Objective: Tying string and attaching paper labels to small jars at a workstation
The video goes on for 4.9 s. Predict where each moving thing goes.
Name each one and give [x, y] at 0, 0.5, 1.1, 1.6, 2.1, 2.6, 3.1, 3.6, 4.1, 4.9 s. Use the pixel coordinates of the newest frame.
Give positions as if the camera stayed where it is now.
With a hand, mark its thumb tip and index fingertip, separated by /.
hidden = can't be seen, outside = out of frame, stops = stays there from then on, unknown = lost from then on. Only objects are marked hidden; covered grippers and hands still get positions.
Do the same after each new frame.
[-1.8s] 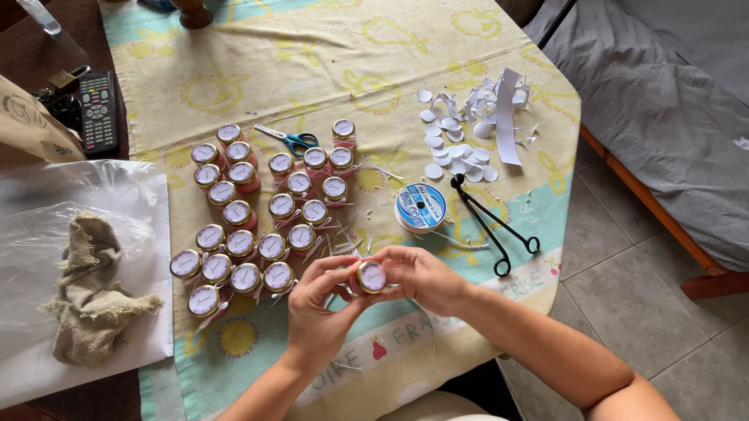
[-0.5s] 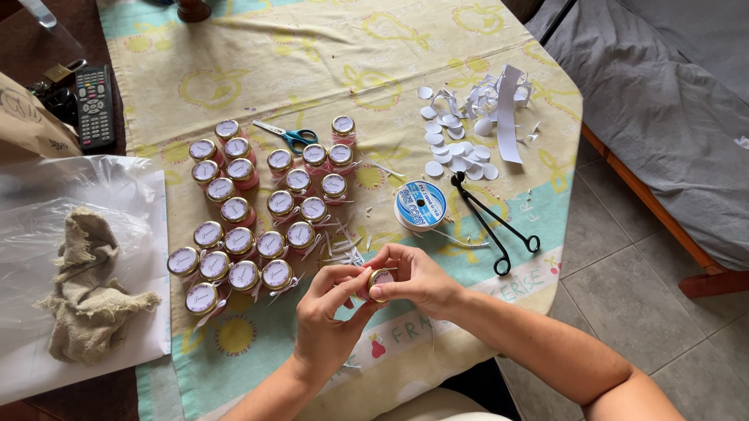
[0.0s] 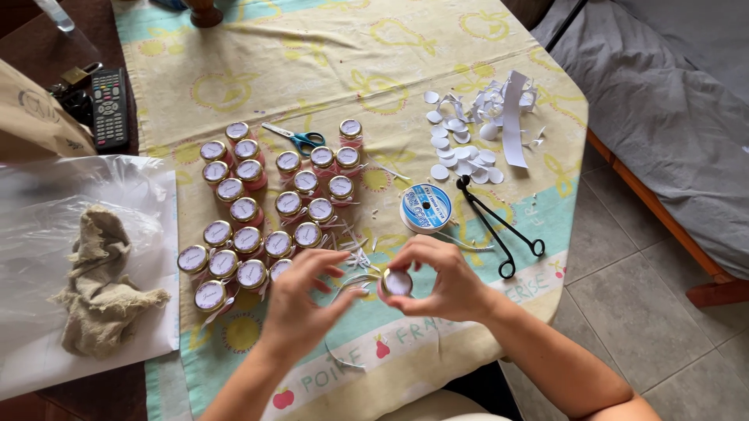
small pink jar with gold lid and white label: [397, 285] [379, 312] [379, 312] [379, 312] [379, 312] [377, 290] stops
length of thin white ribbon: [365, 277] [373, 276] [379, 282] [398, 305] [374, 343] [371, 326] [372, 314] [389, 325] [392, 322] [379, 319]
left hand: [364, 293]/[351, 257] [346, 279]/[350, 280] [351, 287]/[351, 290] [345, 328]/[327, 346] [381, 364]/[401, 369] [378, 345]/[398, 356] [402, 362]/[391, 381] [373, 348]/[395, 317] [381, 327]/[390, 320] [381, 328]/[384, 332]
right hand: [389, 299]/[390, 271] [400, 287]/[410, 280] [404, 278]/[407, 282] [427, 318]/[430, 321] [382, 348]/[390, 352] [393, 300]/[380, 292] [385, 332]/[387, 337] [396, 330]/[397, 330] [393, 326]/[401, 329] [390, 329]/[391, 324]

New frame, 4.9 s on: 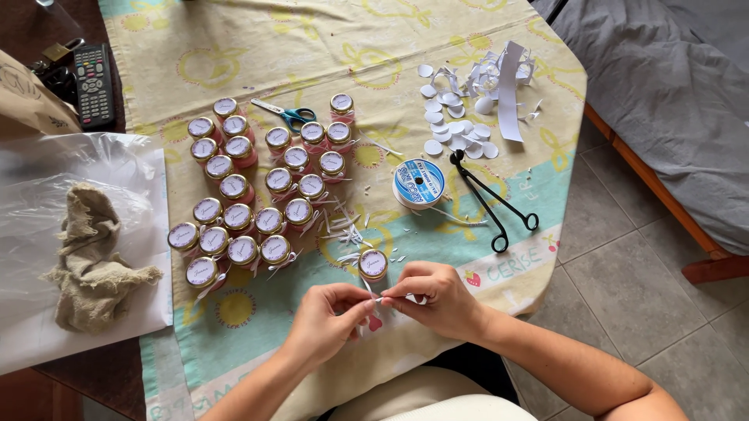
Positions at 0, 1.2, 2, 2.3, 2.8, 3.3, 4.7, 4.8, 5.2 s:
small pink jar with gold lid and white label: [373, 267] [378, 278] [378, 295] [376, 296] [373, 292] [358, 298] stops
length of thin white ribbon: [373, 294] [388, 285] [382, 290] [376, 288] [375, 292] [362, 308] stops
left hand: [376, 302]/[379, 307] [386, 315]/[390, 323] [384, 294]/[378, 271] [355, 292]/[361, 290] [331, 310]/[355, 304] [360, 323]/[351, 284] [353, 314]/[359, 290] [353, 315]/[359, 294] [355, 315]/[354, 289]
right hand: [383, 303]/[385, 298] [393, 301]/[400, 313] [384, 284]/[396, 285] [395, 275]/[406, 278] [399, 275]/[407, 277] [373, 310]/[363, 282] [376, 303]/[363, 293] stops

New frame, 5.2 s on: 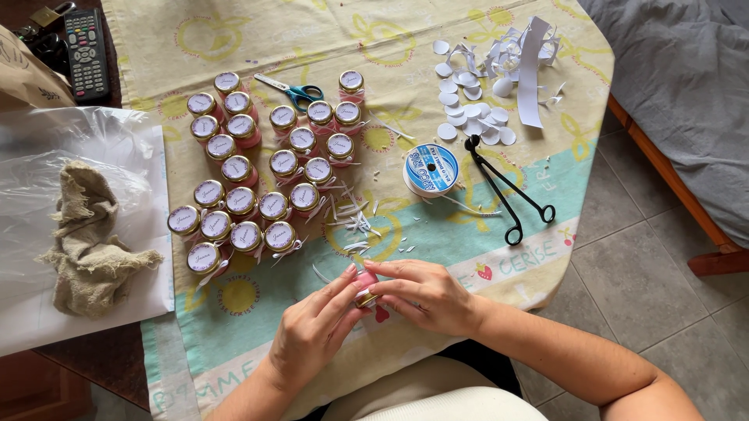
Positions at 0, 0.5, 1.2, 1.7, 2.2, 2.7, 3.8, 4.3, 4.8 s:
small pink jar with gold lid and white label: [364, 289] [364, 287] [366, 289] [364, 290] [361, 286] [362, 251] [382, 252] [376, 261] [377, 269]
length of thin white ribbon: [365, 296] [368, 301] [369, 303] [374, 298] [370, 299] [357, 276] [379, 255] [362, 262] [396, 261]
left hand: [360, 309]/[360, 282] [359, 305]/[359, 295] [363, 310]/[365, 286] [359, 310]/[361, 289] [351, 302]/[360, 283] [329, 256]/[351, 247] [384, 271]/[372, 228] [385, 277]/[373, 247] [374, 283]/[374, 252]
right hand: [385, 298]/[369, 289] [383, 299]/[375, 294] [386, 301]/[370, 291] [383, 299]/[378, 264] [377, 303]/[367, 275] [371, 279]/[377, 241] [473, 283]/[480, 289] unknown

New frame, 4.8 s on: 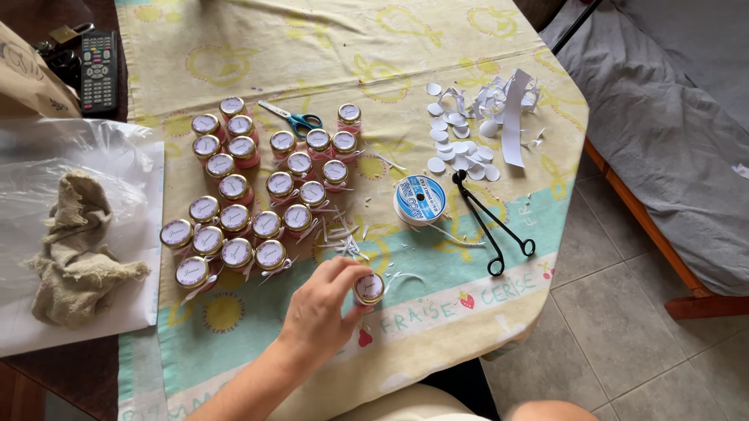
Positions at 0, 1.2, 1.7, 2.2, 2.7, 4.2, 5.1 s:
small pink jar with gold lid and white label: [369, 291] [368, 287] [367, 282] [365, 280] [360, 276] [365, 284] [368, 281]
length of thin white ribbon: [387, 284] [368, 284] [367, 268] [365, 269] [361, 268] [357, 279] [367, 274]
left hand: [365, 305]/[367, 274] [346, 291]/[350, 292] [364, 274]/[366, 273] [362, 271]/[367, 267] [356, 275]/[350, 266] [353, 267]/[361, 267] [372, 275]/[357, 276]
right hand: [438, 398]/outside [382, 285]/[389, 282] [370, 272]/[370, 275] [360, 276]/[359, 276] [365, 272]/[366, 271] [358, 272]/[364, 276] [361, 275]/[363, 270]

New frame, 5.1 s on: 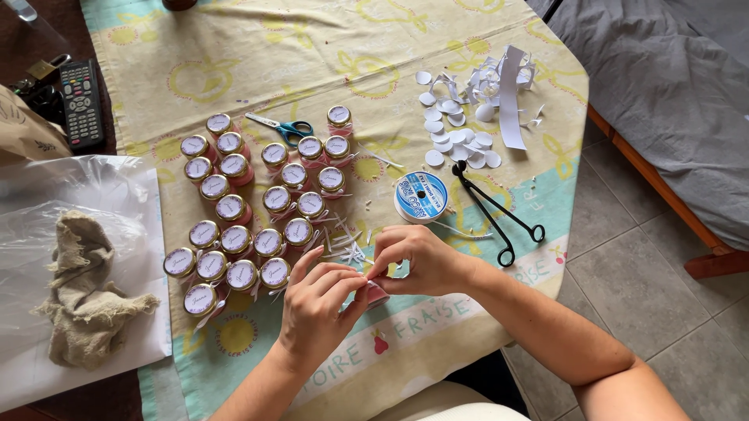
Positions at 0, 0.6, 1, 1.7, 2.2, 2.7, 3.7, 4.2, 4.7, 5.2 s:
small pink jar with gold lid and white label: [374, 291] [375, 290] [372, 297] [374, 297] [372, 295] [362, 293] [361, 286] [346, 275] stops
length of thin white ribbon: [373, 284] [373, 287] [371, 294] [369, 295] [370, 294] [365, 291] [358, 284] [345, 274] stops
left hand: [378, 285]/[363, 287] [367, 295]/[362, 300] [358, 301]/[354, 304] [368, 301]/[361, 299] [359, 292]/[350, 291] [372, 307]/[367, 271] [365, 294]/[359, 277] [349, 284]/[342, 264] stops
right hand: [368, 286]/[368, 280] [373, 284]/[382, 280] [387, 281]/[392, 285] [370, 281]/[377, 274] [391, 313]/[363, 278] [378, 306]/[348, 269] [367, 274]/[370, 277] [363, 294]/[377, 284] [363, 306]/[371, 297] [525, 249]/[522, 229]

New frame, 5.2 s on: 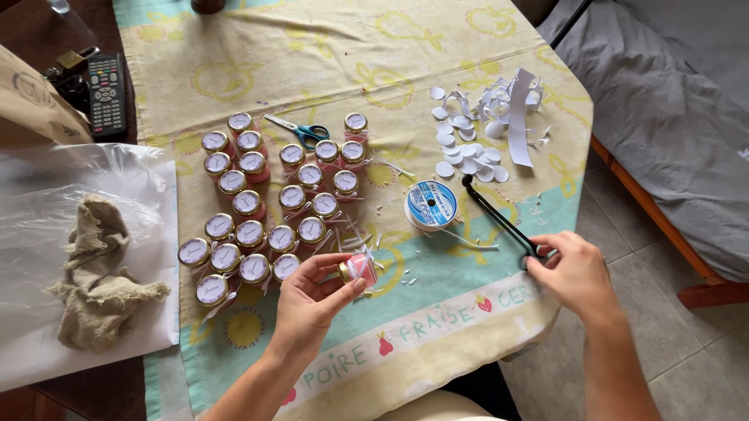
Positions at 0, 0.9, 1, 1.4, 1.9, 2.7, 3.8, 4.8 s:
small pink jar with gold lid and white label: [358, 272] [359, 283] [358, 283] [355, 282] [353, 283] [347, 272] [347, 273] [367, 299]
length of thin white ribbon: [355, 270] [364, 287] [363, 287] [359, 286] [358, 287] [340, 267] [341, 270] [377, 301]
black wick trimmer scissors: [502, 221] [451, 290] [451, 292] [439, 305] [436, 310] [440, 325] [422, 323] [496, 220]
left hand: [364, 284]/[354, 260] [371, 300]/[359, 272] [371, 301]/[359, 272] [370, 298]/[355, 268] [368, 298]/[354, 270] [345, 279]/[341, 263] [347, 279]/[340, 263] [383, 311]/[375, 285]
right hand: [530, 263]/[527, 243] [495, 337]/[484, 284] [498, 338]/[484, 286] [491, 352]/[475, 306] [484, 359]/[474, 320] [486, 369]/[478, 322] [467, 371]/[469, 321] [520, 255]/[526, 247]

